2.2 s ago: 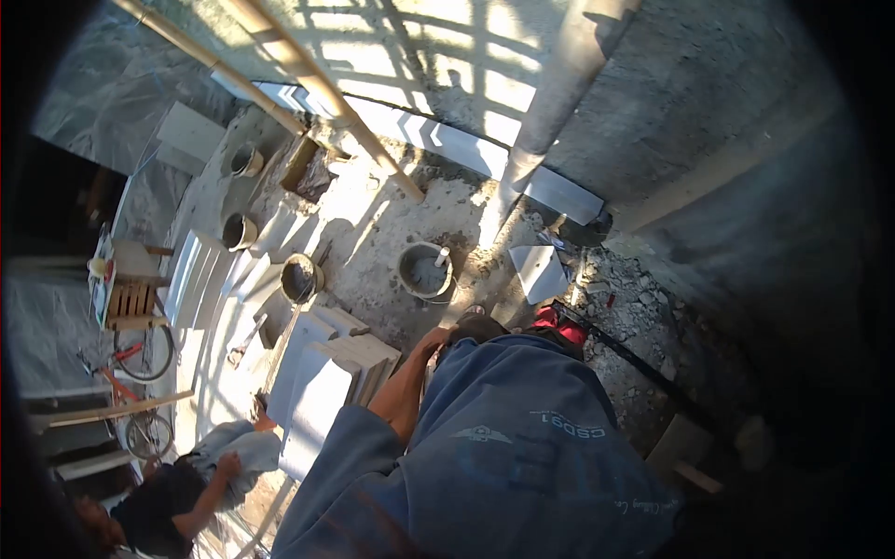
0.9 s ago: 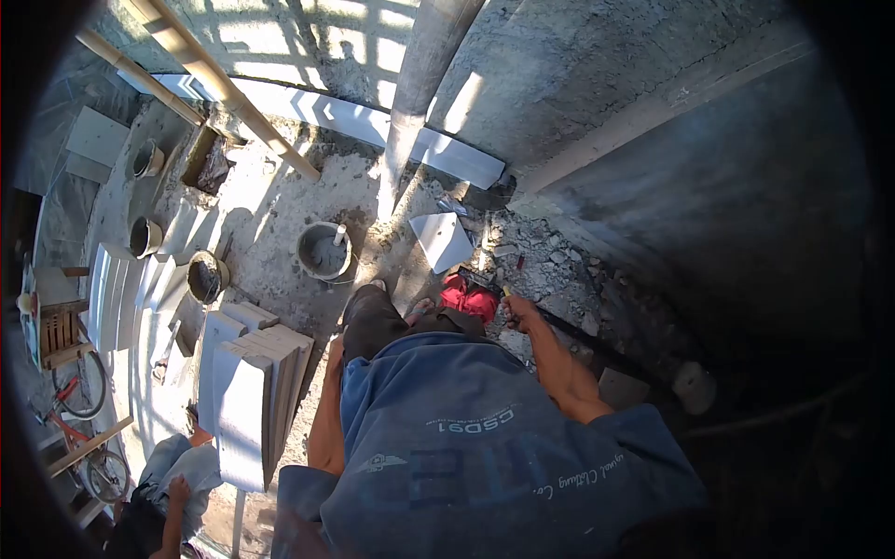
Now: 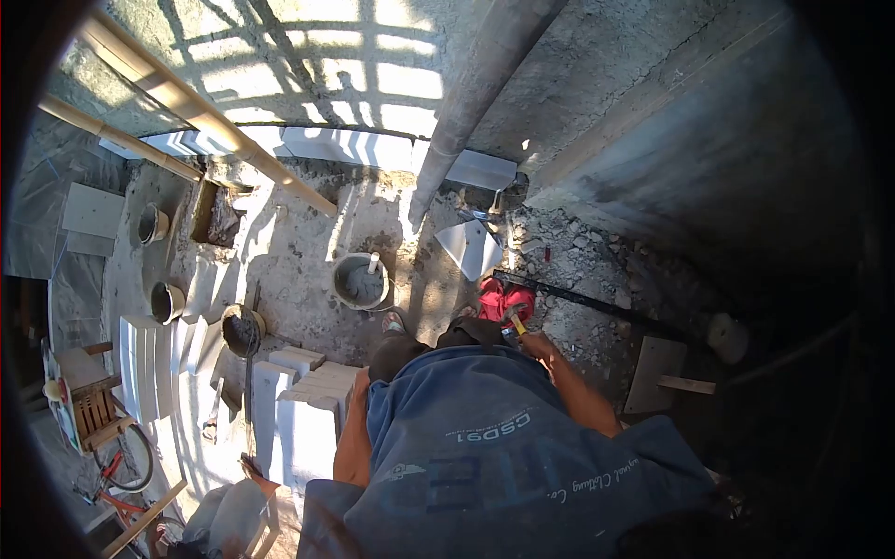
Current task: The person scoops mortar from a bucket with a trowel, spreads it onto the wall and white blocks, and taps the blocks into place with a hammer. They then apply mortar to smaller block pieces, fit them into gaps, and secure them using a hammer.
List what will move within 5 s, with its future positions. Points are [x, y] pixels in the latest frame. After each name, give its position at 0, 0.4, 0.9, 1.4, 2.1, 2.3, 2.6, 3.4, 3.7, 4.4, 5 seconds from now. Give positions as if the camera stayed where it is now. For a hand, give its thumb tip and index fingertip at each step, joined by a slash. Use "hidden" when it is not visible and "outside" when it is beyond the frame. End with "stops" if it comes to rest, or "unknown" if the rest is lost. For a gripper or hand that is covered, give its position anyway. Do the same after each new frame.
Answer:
yellow-handled claw hammer: [517, 323] [503, 348] hidden hidden [488, 335] [488, 331] [478, 317] [447, 272] hidden hidden [379, 305]
left hand: [368, 360]/[376, 367] [357, 354]/[363, 364] [338, 344]/[344, 355] [335, 352]/[342, 362] [333, 352]/[340, 364] [331, 353]/[338, 364] [332, 353]/[340, 362] [337, 345]/[355, 352] [313, 333]/[334, 343] [259, 302]/[269, 315] [233, 285]/[239, 293]
right hand: [515, 337]/[519, 341] [501, 359]/[505, 360] [488, 359]/[492, 355] [483, 354]/[487, 349] [486, 354]/[492, 351] [485, 348]/[491, 346] [478, 331]/[482, 331] [451, 279]/[455, 289] [461, 288]/[466, 292] [381, 277]/[392, 283] [372, 316]/[378, 312]

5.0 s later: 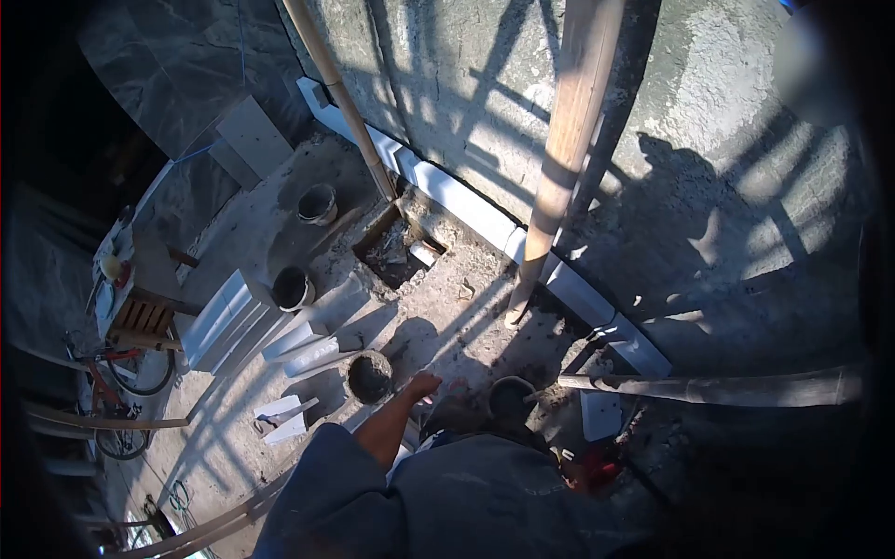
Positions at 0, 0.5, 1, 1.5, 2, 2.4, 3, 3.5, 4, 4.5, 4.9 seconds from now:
yellow-handled claw hammer: [561, 460] [563, 458] [538, 446] [503, 466] [523, 425] [520, 426] hidden hidden hidden hidden hidden
mortar bucket with wire handle: [512, 400] [512, 400] [512, 400] [512, 400] [512, 400] [510, 394] [536, 377] [555, 375] [515, 421] [510, 416] [520, 415]
wooden-handled trowel: [531, 398] [531, 398] [531, 398] [531, 398] [531, 398] [526, 395] [531, 404] [583, 393] [559, 420] [627, 422] [579, 414]
left hand: [441, 377]/[437, 382] [473, 422]/[455, 403] [466, 423]/[450, 395] [462, 414]/[457, 387] [479, 374]/[469, 371] [483, 374]/[475, 372] [507, 385]/[508, 372] [506, 350]/[521, 344] [451, 385]/[477, 374] [437, 391]/[459, 385] [450, 387]/[475, 378]
right hand: [553, 466]/[556, 463] [556, 459]/[556, 467] [536, 448]/[531, 450] [507, 463]/[503, 468] [545, 387]/[550, 385] [529, 389]/[535, 388] [541, 410]/[544, 418] [593, 433]/[603, 417] [596, 431]/[594, 420] [635, 457]/[642, 441] [602, 438]/[602, 441]

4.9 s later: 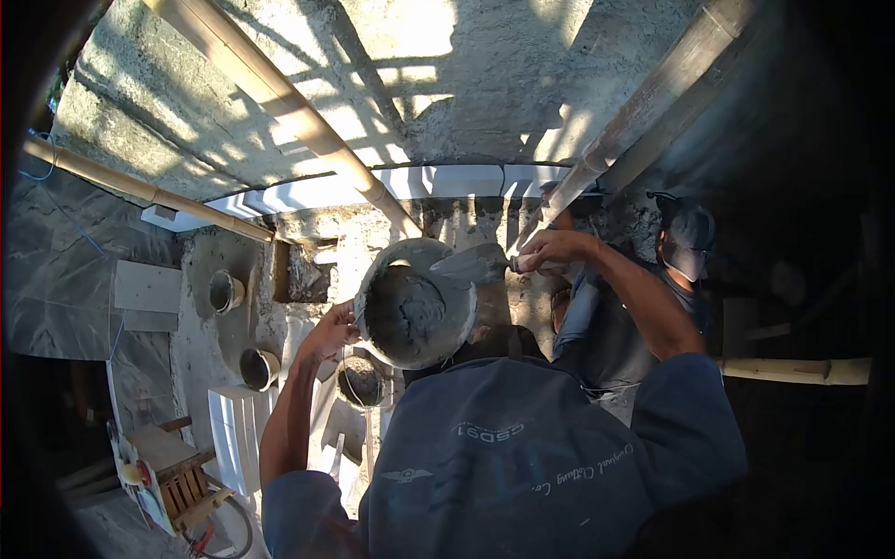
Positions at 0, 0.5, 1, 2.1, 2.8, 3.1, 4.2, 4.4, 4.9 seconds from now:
mortar bucket with wire handle: [415, 303] [413, 288] [431, 282] [444, 260] [414, 233] [402, 247] [392, 295] [392, 287] [392, 286]
wooden-handled trowel: [487, 263] [486, 245] [467, 263] [497, 283] [509, 207] [502, 186] [510, 187] [512, 181] [507, 177]
left hand: [355, 329]/[371, 306] [364, 317]/[377, 292] [382, 307]/[398, 282] [385, 290]/[403, 264] [370, 266]/[384, 252] [350, 286]/[366, 272] [346, 327]/[344, 320] [349, 320]/[350, 311] [353, 321]/[353, 312]
right hand: [527, 265]/[533, 269] [533, 249]/[523, 226] [487, 239]/[488, 238] [523, 298]/[526, 276] [506, 216]/[512, 212] [501, 197]/[509, 199] [508, 192]/[505, 205] [511, 184]/[513, 198] [513, 182]/[503, 195]

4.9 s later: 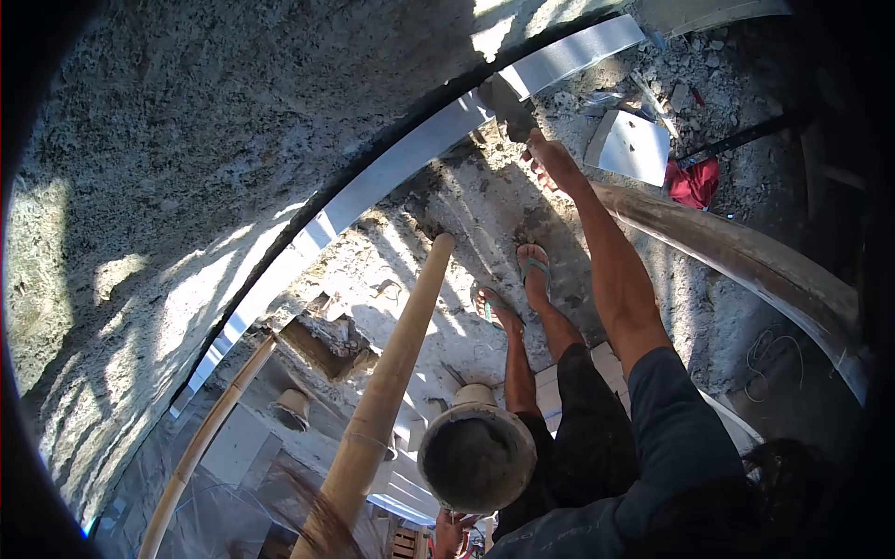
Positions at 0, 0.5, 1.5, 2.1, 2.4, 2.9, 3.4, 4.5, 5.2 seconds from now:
yellow-handled claw hammer: hidden hidden [635, 312] [635, 312] [635, 312] [640, 305] [643, 300] [538, 174] [541, 174]
mortar bucket with wire handle: [477, 454] [478, 454] [472, 435] [521, 310] [527, 245] [511, 223] [519, 240] [519, 254] [519, 254]
wooden-handled trowel: [513, 115] [459, 159] [548, 347] [554, 309] [574, 257] [531, 286] stops
left hand: [471, 520]/[455, 492] [472, 520]/[456, 491] [470, 507]/[457, 470] [512, 381]/[512, 350] [527, 316]/[521, 275] [528, 282]/[526, 257] [534, 309]/[535, 301] [510, 137]/[508, 106] [501, 131]/[507, 105]
right hand: [535, 125]/[528, 157] [481, 158]/[491, 191] [590, 382]/[588, 392] [564, 337]/[573, 329] [596, 254]/[605, 242] [613, 292]/[617, 296] [639, 309]/[644, 308] [552, 147]/[556, 136] [551, 142]/[556, 131]

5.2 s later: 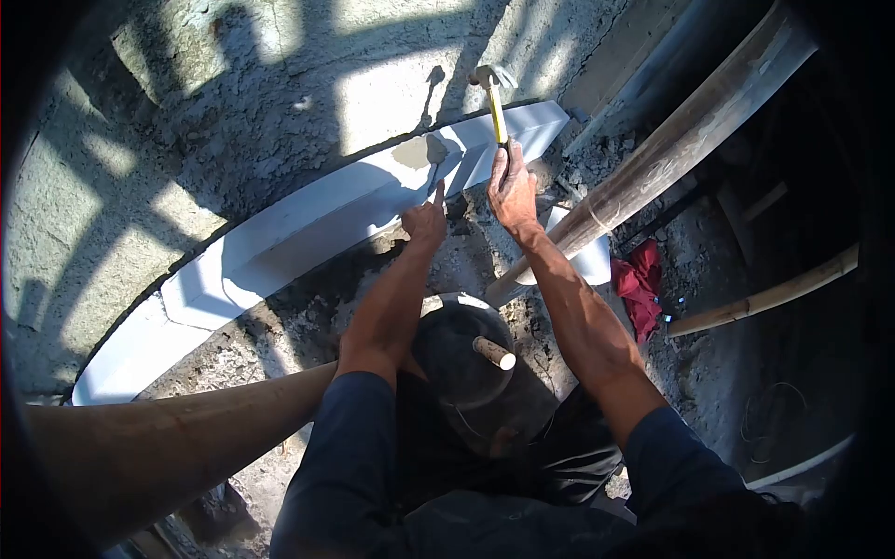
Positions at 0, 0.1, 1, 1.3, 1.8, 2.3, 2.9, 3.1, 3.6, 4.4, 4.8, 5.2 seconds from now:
yellow-handled claw hammer: [496, 112] [477, 154] [502, 144] [523, 125] [461, 206] [512, 135] [482, 137] [497, 128] [680, 328] [564, 118] [561, 119] [549, 112]
left hand: [433, 210]/[441, 178] [431, 208]/[440, 178] [419, 225]/[427, 191] [419, 223]/[425, 194] [422, 225]/[430, 192] [424, 227]/[425, 197] [429, 226]/[428, 199] [433, 218]/[429, 198] [490, 183]/[497, 162] [483, 187]/[488, 164] stops
right hand: [496, 154]/[500, 147] [490, 167]/[495, 160] [512, 174]/[512, 171] [519, 159]/[514, 157] [460, 209]/[459, 210] [504, 169]/[509, 172] [487, 159]/[496, 152] [496, 175]/[506, 163] [698, 345]/[703, 329] [577, 123]/[581, 125] [574, 129]/[577, 125] [568, 127]/[574, 130]

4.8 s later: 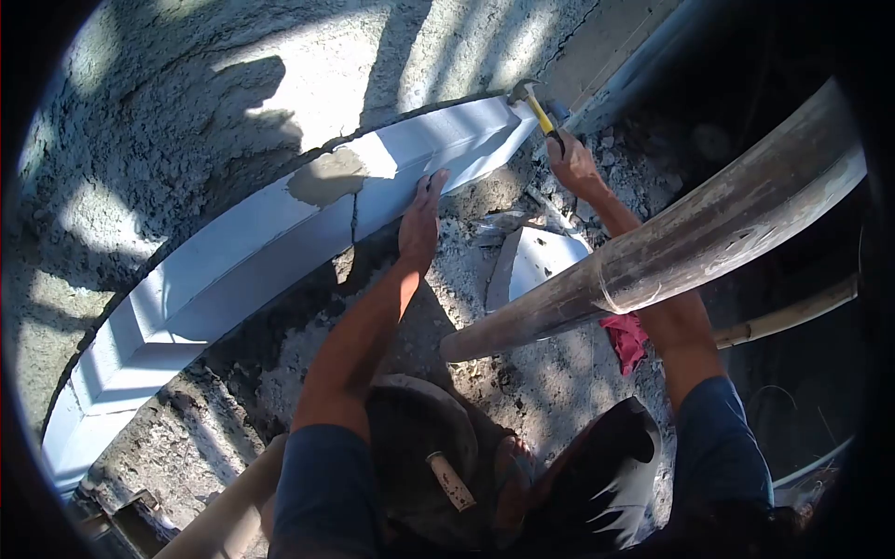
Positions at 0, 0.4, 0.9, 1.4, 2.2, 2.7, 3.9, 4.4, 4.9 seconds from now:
yellow-handled claw hammer: [541, 116] [527, 104] [536, 87] [538, 151] [526, 162] [440, 158] [592, 305] [562, 268] [570, 291]
left hand: [431, 212]/[437, 183] [431, 211]/[435, 182] [426, 214]/[431, 184] [420, 214]/[426, 189] [342, 119]/[335, 115] [318, 135]/[313, 133] [421, 249]/[416, 238] [407, 244]/[406, 222] [368, 236]/[364, 215]
right hand: [556, 129]/[559, 123] [550, 127]/[557, 131] [525, 139]/[533, 145] [548, 186]/[536, 198] [546, 210]/[541, 204] [467, 185]/[472, 183] [598, 290]/[586, 296] [580, 289]/[574, 297] [577, 279]/[564, 284]

